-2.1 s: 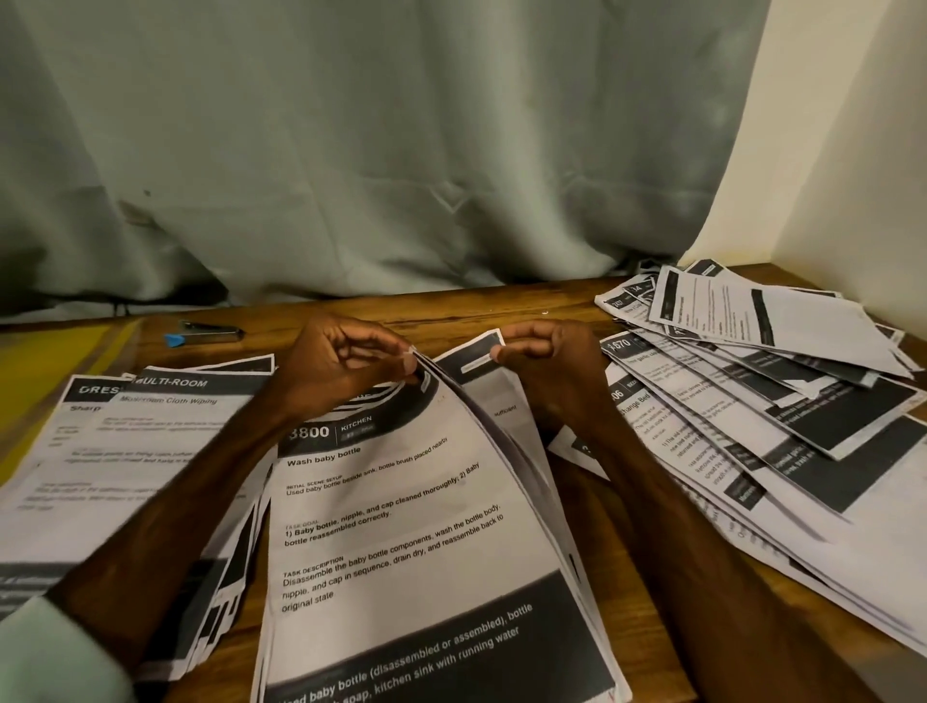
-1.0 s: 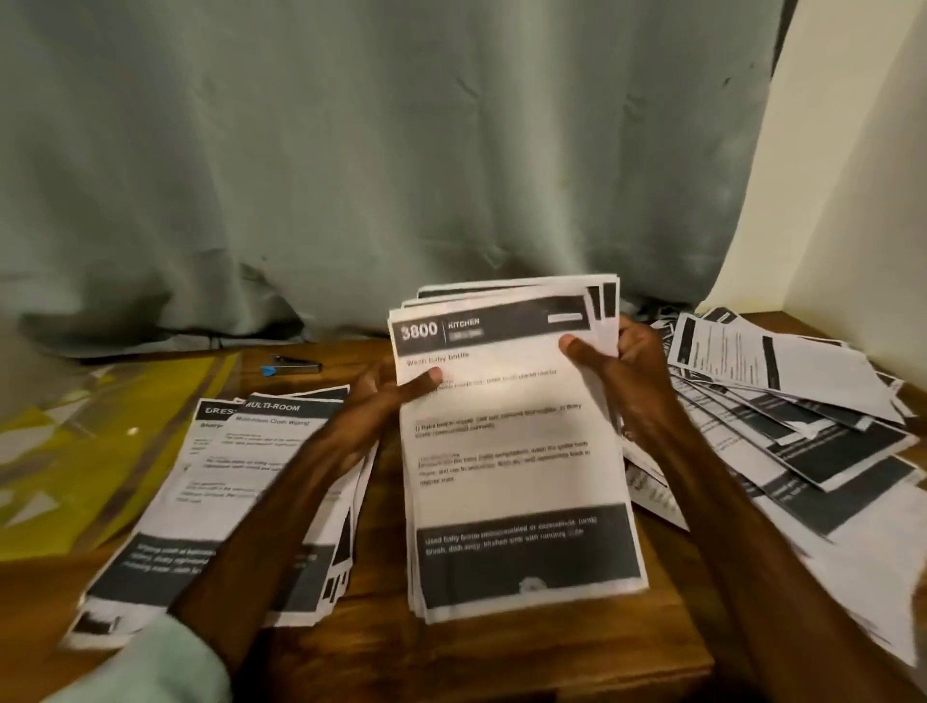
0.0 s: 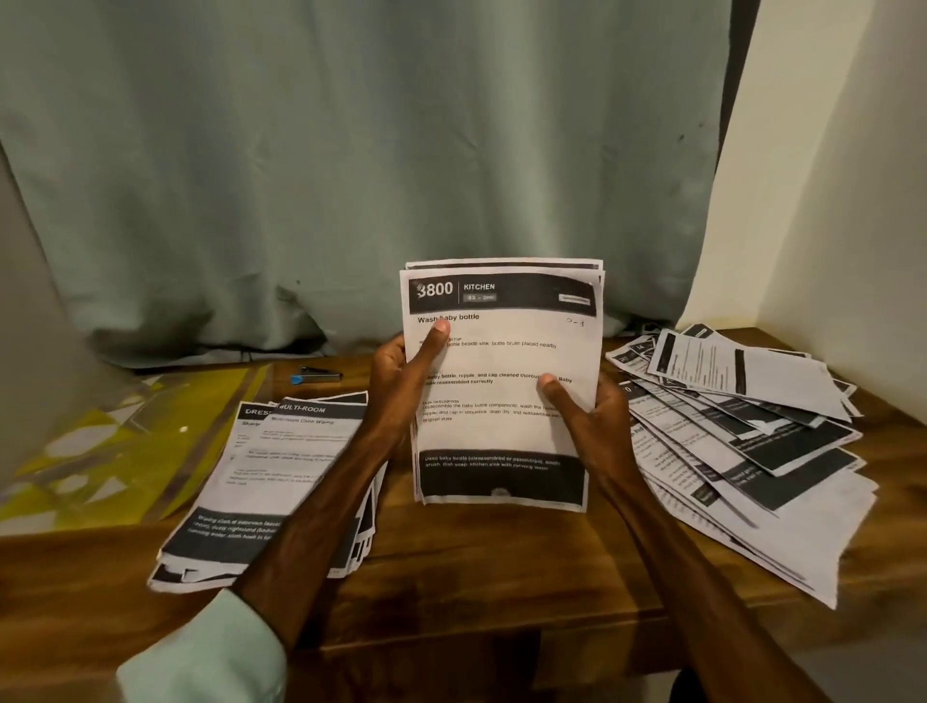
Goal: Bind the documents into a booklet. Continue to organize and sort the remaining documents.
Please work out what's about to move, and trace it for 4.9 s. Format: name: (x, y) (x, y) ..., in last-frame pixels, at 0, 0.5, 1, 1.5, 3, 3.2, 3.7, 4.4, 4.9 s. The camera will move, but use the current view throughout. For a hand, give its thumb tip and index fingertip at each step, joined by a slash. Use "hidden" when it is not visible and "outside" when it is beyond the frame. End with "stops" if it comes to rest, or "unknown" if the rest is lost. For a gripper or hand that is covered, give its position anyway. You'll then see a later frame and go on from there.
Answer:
Kitchen 3800 paper stack: (501, 386) (505, 383) (504, 384) (505, 386) (464, 383) (465, 385) (457, 380) stops
Multi-room cloth wiping document: (275, 481) (275, 481) (275, 481) (275, 481) (275, 481) (275, 481) (301, 489) (310, 488) (311, 484)
left hand: (441, 330)/(446, 332) (423, 263)/(434, 286) (434, 272)/(436, 283) (445, 291)/(441, 298) (403, 410)/(401, 405) (385, 424)/(380, 416) (317, 478)/(290, 451) (311, 493)/(286, 461) (309, 492)/(287, 459)
right hand: (549, 378)/(563, 362) (587, 261)/(567, 285) (586, 263)/(569, 298) (558, 292)/(561, 286) (502, 394)/(523, 379) (502, 395)/(525, 381) (330, 443)/(347, 400) (310, 444)/(331, 404) (314, 441)/(331, 403)

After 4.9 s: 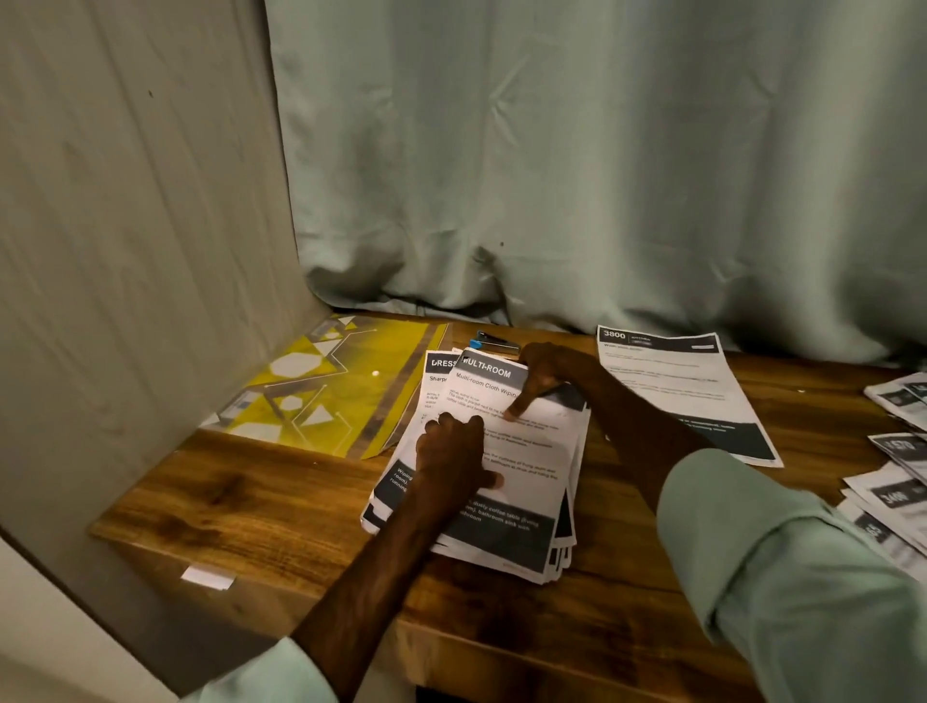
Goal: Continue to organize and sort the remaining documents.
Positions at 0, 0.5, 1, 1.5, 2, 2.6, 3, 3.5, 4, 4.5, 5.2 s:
Multi-room cloth wiping document: (492, 461) (517, 444) (664, 368) (902, 319) (863, 393) (841, 413) (824, 422) (760, 525) (689, 516) (661, 523) (623, 505)
Dressing Table eyebrow pencil sheet: (439, 380) (431, 338) (502, 244) (662, 222) (667, 273) (662, 267) (703, 345) (753, 436) (798, 521) (789, 542) (760, 527)
left hand: (499, 472)/(477, 431) (479, 387)/(398, 321) (555, 318)/(552, 303) (724, 298)/(702, 286) (745, 326)/(709, 308) (720, 313)/(703, 310) (703, 303)/(702, 308) (650, 439)/(637, 430) (588, 442)/(594, 450) (573, 444)/(581, 455) (559, 444)/(550, 434)
right hand: (506, 419)/(515, 379) (543, 378)/(536, 337) (734, 299)/(825, 216) (885, 356)/(879, 335) (849, 392)/(865, 375) (844, 392)/(858, 369) (828, 398)/(840, 372) (782, 487)/(777, 478) (810, 479)/(797, 481) (775, 503)/(782, 487) (783, 499)/(792, 488)

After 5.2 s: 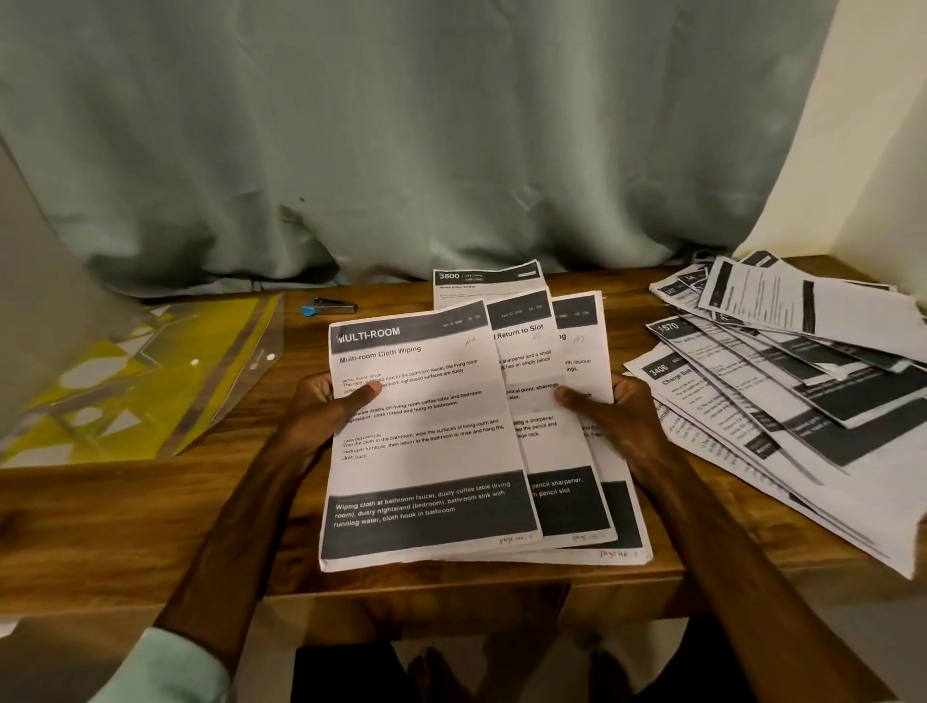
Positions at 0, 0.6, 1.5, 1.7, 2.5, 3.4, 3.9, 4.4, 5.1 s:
Multi-room cloth wiping document: (424, 432) (416, 439) (393, 447) (390, 452) (377, 461) (340, 481) stops
Dressing Table eyebrow pencil sheet: (543, 420) (546, 419) (556, 387) (557, 397) (511, 377) (467, 417) (459, 414) (439, 403) (434, 394)
left hand: (377, 391)/(374, 383) (379, 391)/(373, 381) (370, 385)/(361, 373) (370, 388)/(362, 374) (380, 390)/(358, 360) (422, 367)/(420, 363) (419, 374)/(405, 364) (400, 359)/(392, 353) (397, 358)/(399, 350)
right hand: (561, 392)/(570, 381) (562, 394)/(571, 382) (625, 365)/(634, 347) (623, 376)/(635, 363) (587, 351)/(596, 336) (565, 370)/(574, 362) (578, 358)/(580, 359) (589, 362)/(621, 332) (599, 357)/(606, 343)

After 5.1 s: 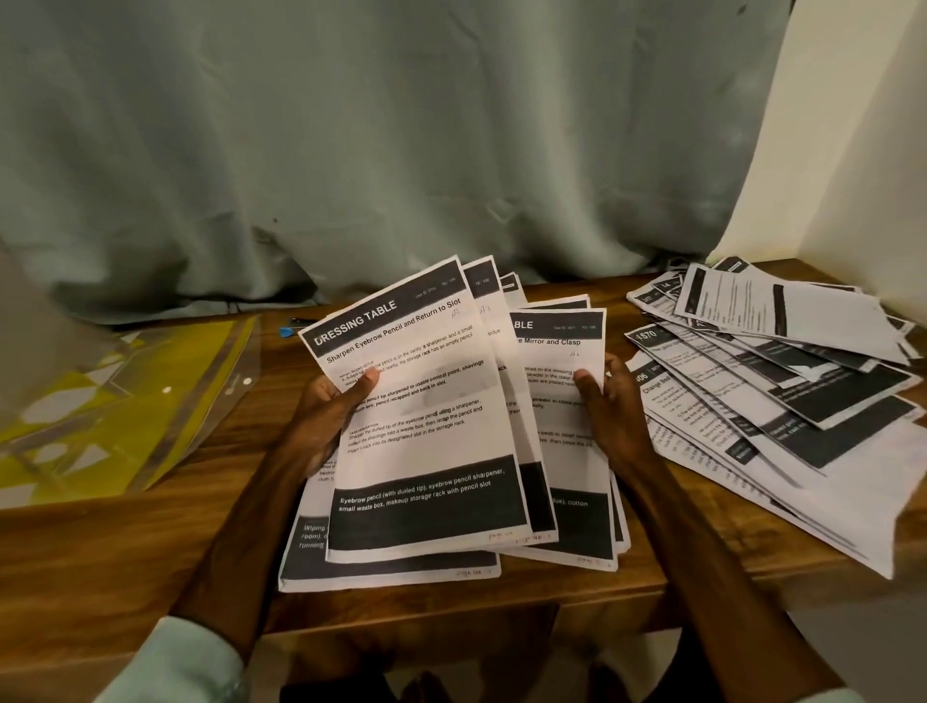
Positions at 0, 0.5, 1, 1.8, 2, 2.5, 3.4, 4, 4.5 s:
Dressing Table eyebrow pencil sheet: (416, 413) (438, 425) (452, 450) (464, 462) (494, 458) (550, 537) (410, 471) (283, 451) (338, 448)
Dressing Table compact mirror sheet: (562, 435) (564, 429) (564, 441) (561, 449) (584, 477) (577, 409) (501, 460) (480, 430) (457, 412)
left hand: (376, 379)/(378, 370) (390, 370)/(400, 366) (415, 382)/(420, 376) (432, 374)/(430, 383) (458, 357)/(453, 370) (500, 430)/(498, 427) (350, 392)/(353, 400) (227, 392)/(234, 383) unknown
right hand: (578, 369)/(585, 355) (576, 364)/(574, 356) (561, 364)/(561, 353) (576, 379)/(570, 380) (587, 386)/(578, 386) (618, 412)/(612, 421) (536, 359)/(537, 366) (553, 375)/(560, 371) (529, 352)/(532, 344)

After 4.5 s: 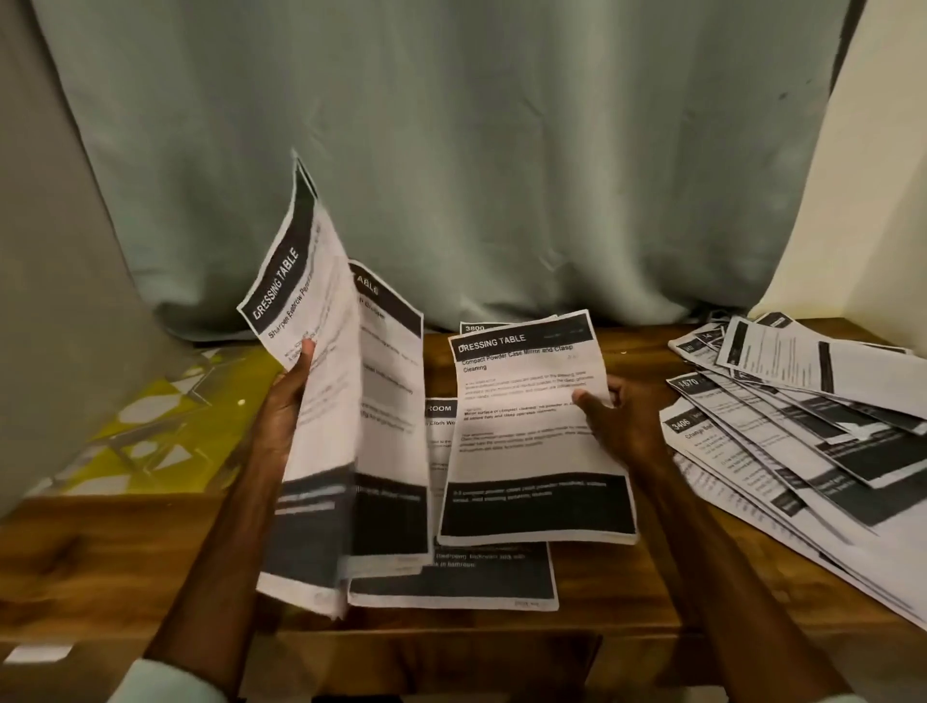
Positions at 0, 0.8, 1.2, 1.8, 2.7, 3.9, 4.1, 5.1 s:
Dressing Table eyebrow pencil sheet: (397, 465) (460, 468) (434, 493) (456, 472) (451, 453) (400, 444) (416, 445) (412, 428)
Dressing Table compact mirror sheet: (533, 431) (501, 578) stops
Dressing Table serum transfer sheet: hidden (562, 458) (510, 425) (538, 407) (595, 397) (524, 499) stops
Dressing Table jewelry pouch sheet: hidden hidden hidden hidden hidden (498, 421) (514, 435) (539, 407)
right hand: (578, 390)/(580, 382) (560, 424)/(551, 430) (564, 428)/(575, 406) (536, 409)/(543, 418) (590, 390)/(583, 406) (543, 393)/(542, 399) (528, 402)/(541, 400) (594, 368)/(588, 372)

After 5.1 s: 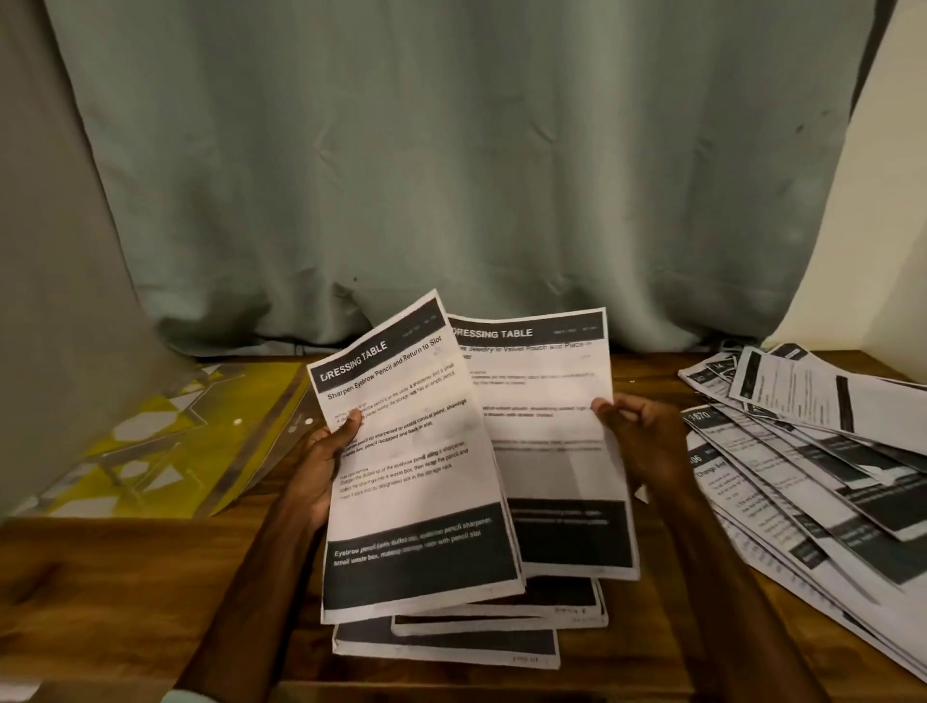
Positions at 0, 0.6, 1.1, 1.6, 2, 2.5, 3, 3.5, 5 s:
Dressing Table eyebrow pencil sheet: (410, 457) (389, 457) (366, 440) (358, 411) (359, 421) (376, 435) (394, 449) (447, 473) (443, 463)
Dressing Table jewelry pouch sheet: (543, 442) (611, 445) (614, 439) (626, 451) (566, 460) (572, 463) (506, 525) (514, 605) (514, 605)
Dressing Table replacement task sheet: hidden (474, 423) (447, 404) (430, 431) (424, 407) (444, 403) (464, 398) (518, 466) (557, 420)
left hand: (365, 421)/(375, 409) (362, 417)/(379, 402) (337, 405)/(361, 398) (315, 411)/(324, 406) (337, 415)/(366, 407) unknown
right hand: (601, 401)/(595, 405) (680, 415)/(685, 404) (693, 413)/(691, 406) (707, 417)/(711, 402) (637, 423)/(628, 423) (634, 425)/(635, 425) (550, 456)/(557, 440) (533, 411)/(531, 413) (595, 372)/(589, 381)

